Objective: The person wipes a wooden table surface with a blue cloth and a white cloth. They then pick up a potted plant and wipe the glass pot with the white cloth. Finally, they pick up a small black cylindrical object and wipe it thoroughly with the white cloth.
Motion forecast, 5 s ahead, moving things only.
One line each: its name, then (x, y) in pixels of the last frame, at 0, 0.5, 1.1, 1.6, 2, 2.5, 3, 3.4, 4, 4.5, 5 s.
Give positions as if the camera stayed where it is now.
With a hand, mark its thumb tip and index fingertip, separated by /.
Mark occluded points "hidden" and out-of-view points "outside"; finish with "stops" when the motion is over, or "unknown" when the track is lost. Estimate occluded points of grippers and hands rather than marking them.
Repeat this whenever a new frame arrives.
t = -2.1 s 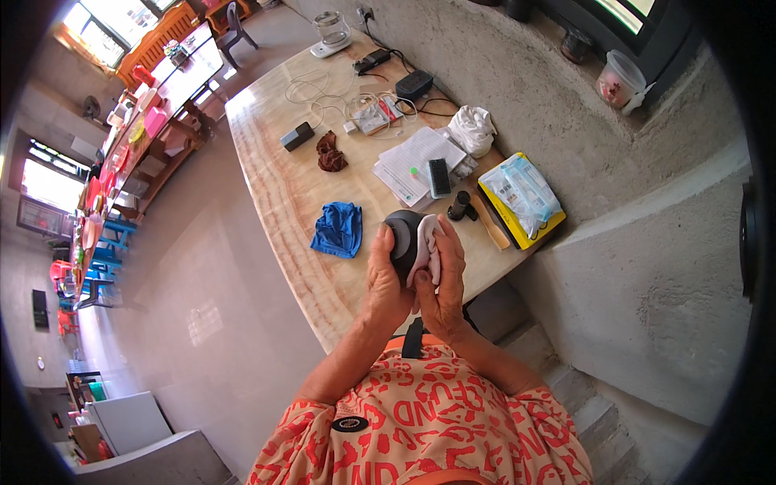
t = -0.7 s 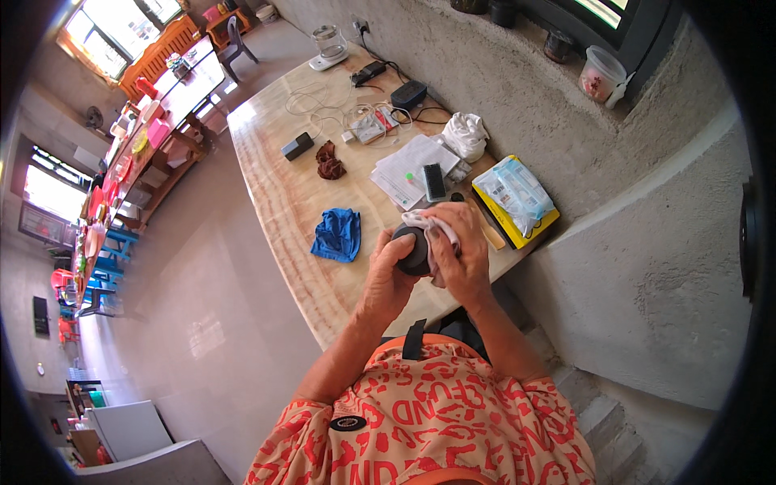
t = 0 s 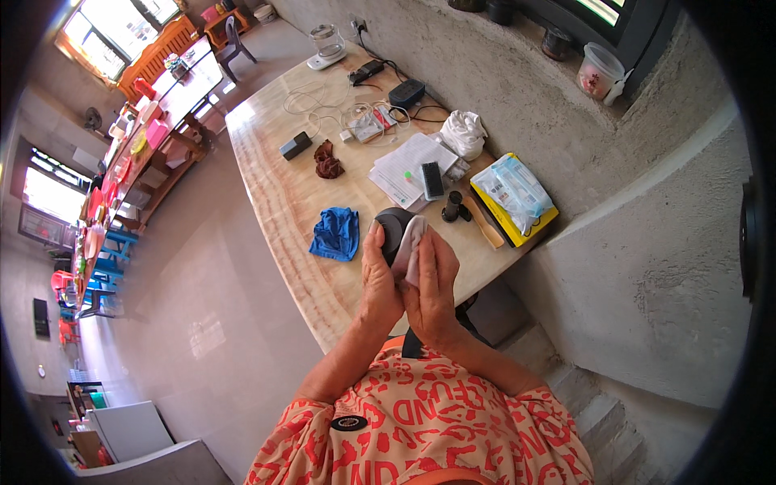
matte black canister: (394, 233) (406, 237) (390, 224) (406, 237) (404, 240) (420, 255) (414, 243) (420, 234) (408, 214) (415, 233) (423, 234)
white wiping cloth: (410, 249) (431, 234) (429, 263) (425, 219) (419, 230) (423, 228) (433, 224) (443, 247) (447, 232) (448, 242) (430, 248)
left hand: (369, 225)/(398, 219) (377, 230)/(401, 216) (356, 218)/(380, 207) (381, 227)/(409, 219) (381, 225)/(408, 224) (403, 233)/(420, 227) (395, 229)/(403, 221) (420, 240)/(404, 205) (431, 239)/(405, 196) (449, 262)/(416, 209) (440, 249)/(418, 212)
right hand: (408, 273)/(427, 235) (440, 211)/(420, 208) (432, 253)/(430, 251) (424, 214)/(418, 200) (427, 247)/(421, 217) (430, 223)/(418, 204) (445, 213)/(430, 210) (453, 214)/(439, 209) (445, 236)/(448, 210) (448, 247)/(445, 230) (421, 257)/(412, 243)

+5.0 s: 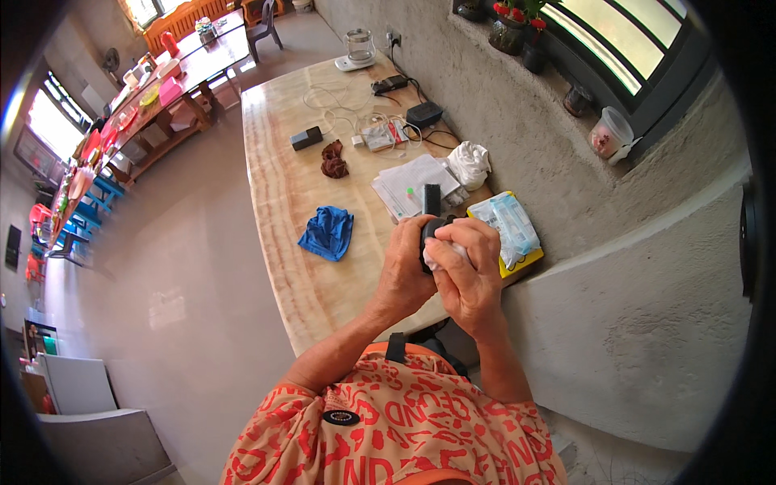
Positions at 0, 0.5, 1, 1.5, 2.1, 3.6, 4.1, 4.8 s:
matte black canister: (433, 242) (447, 268) (432, 257) (431, 264) (444, 276) (436, 250) (429, 242) (426, 254)
white wiping cloth: (445, 253) (465, 244) (457, 255) (454, 266) (471, 262) (479, 254) (457, 262) (452, 244)
left hand: (444, 259)/(433, 222) (460, 291)/(441, 233) (453, 282)/(424, 223) (449, 284)/(426, 228) (454, 300)/(442, 241) (454, 286)/(434, 223) (440, 278)/(433, 221) (446, 291)/(427, 231)
right hand: (434, 260)/(431, 245) (454, 232)/(453, 224) (448, 248)/(452, 231) (443, 264)/(443, 248) (461, 261)/(458, 251) (490, 237)/(475, 221) (459, 269)/(470, 234) (456, 225)/(442, 220)

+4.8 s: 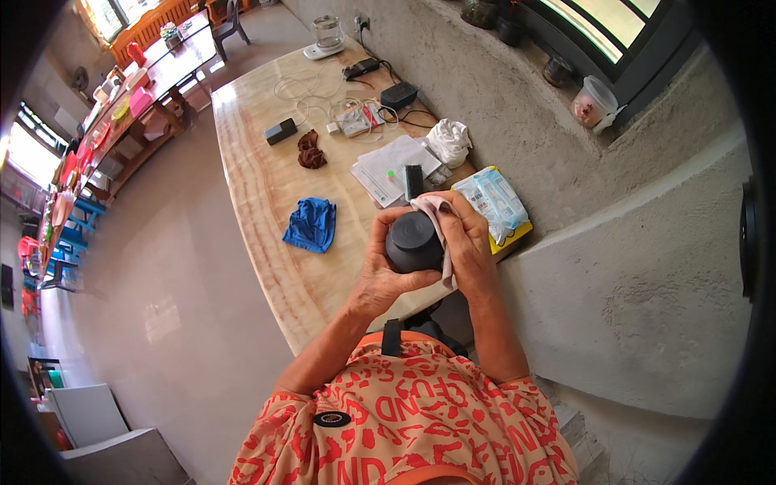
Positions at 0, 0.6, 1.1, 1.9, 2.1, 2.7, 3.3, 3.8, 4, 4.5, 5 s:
matte black canister: (415, 242) (403, 235) (406, 196) (517, 132) (524, 112) (530, 54) stops
white wiping cloth: (440, 228) (437, 248) (447, 227) (534, 140) (541, 156) (546, 184) (543, 191) (548, 190) (560, 156) (496, 161) (446, 227)
dark cylindrical jar with shiny lid: (558, 70) (558, 70) (558, 70) (558, 70) (558, 70) (558, 70) (557, 71) (545, 78) (525, 108) (471, 171) (449, 217)
left hand: (439, 278)/(412, 217) (426, 262)/(395, 202) (434, 218)/(382, 173) (531, 159)/(501, 120) (539, 133)/(508, 101) (541, 68)/(517, 45) (558, 87)/(541, 61) (557, 98)/(533, 71) (536, 132)/(512, 98) (490, 198)/(465, 154) (463, 250)/(443, 205)
right hand: (443, 209)/(428, 204) (444, 227)/(422, 211) (463, 214)/(440, 210) (537, 146)/(536, 123) (544, 157)/(544, 136) (553, 182)/(549, 169) (548, 188)/(544, 177) (555, 187)/(553, 175) (560, 161)/(562, 142) (498, 175)/(494, 146) (446, 248)/(436, 221)

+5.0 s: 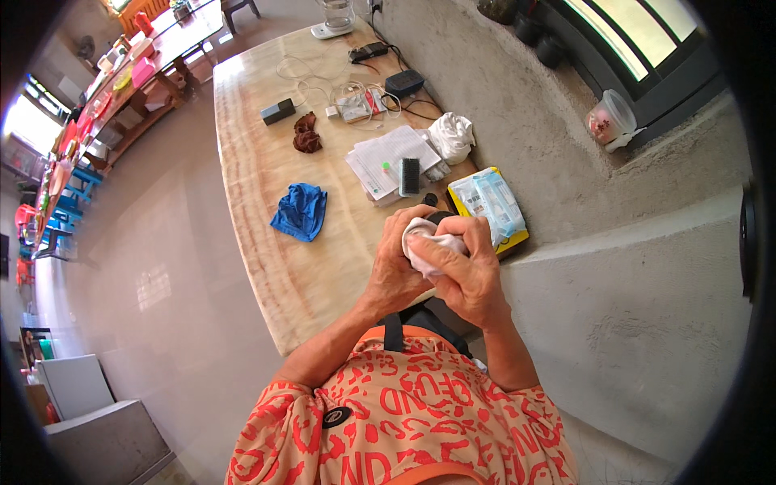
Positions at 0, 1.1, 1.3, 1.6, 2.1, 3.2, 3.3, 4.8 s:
white wiping cloth: (428, 246) (418, 228) (402, 234) (406, 226) (421, 202) (414, 240) (414, 240) (395, 250)
dark cylindrical jar with shiny lid: (434, 233) (398, 243) (387, 242) (392, 245) (391, 219) (385, 215) (385, 215) (381, 228)
left hand: (447, 267)/(430, 217) (416, 262)/(398, 212) (412, 260)/(395, 210) (414, 265)/(399, 214) (416, 253)/(378, 192) (392, 241)/(380, 192) (393, 242)/(381, 191) (349, 210)/(375, 201)
right hand: (427, 267)/(417, 240) (410, 217)/(403, 193) (398, 251)/(391, 221) (407, 226)/(397, 202) (427, 184)/(411, 174) (408, 246)/(421, 216) (413, 243)/(423, 212) (399, 259)/(403, 228)

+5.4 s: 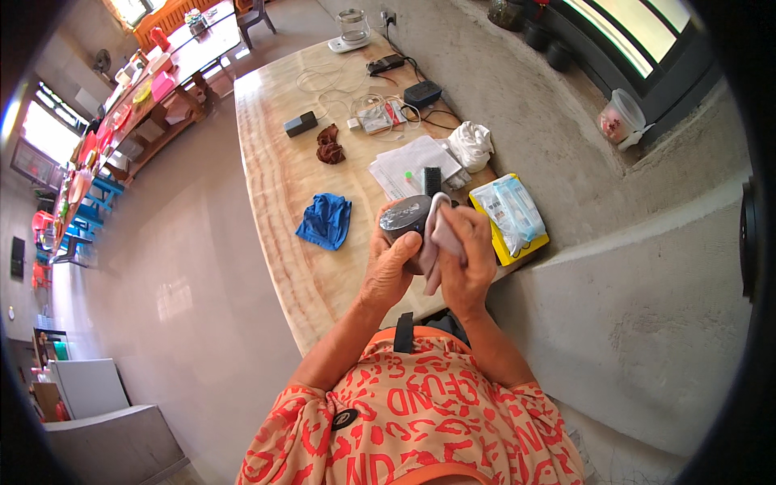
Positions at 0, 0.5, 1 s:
white wiping cloth: (440, 238) (442, 237) (370, 257)
dark cylindrical jar with shiny lid: (407, 228) (397, 244) (334, 266)
left hand: (416, 239)/(403, 201) (390, 254)/(388, 206) (344, 294)/(327, 231)
right hand: (448, 235)/(447, 207) (441, 238)/(435, 210) (372, 251)/(356, 228)

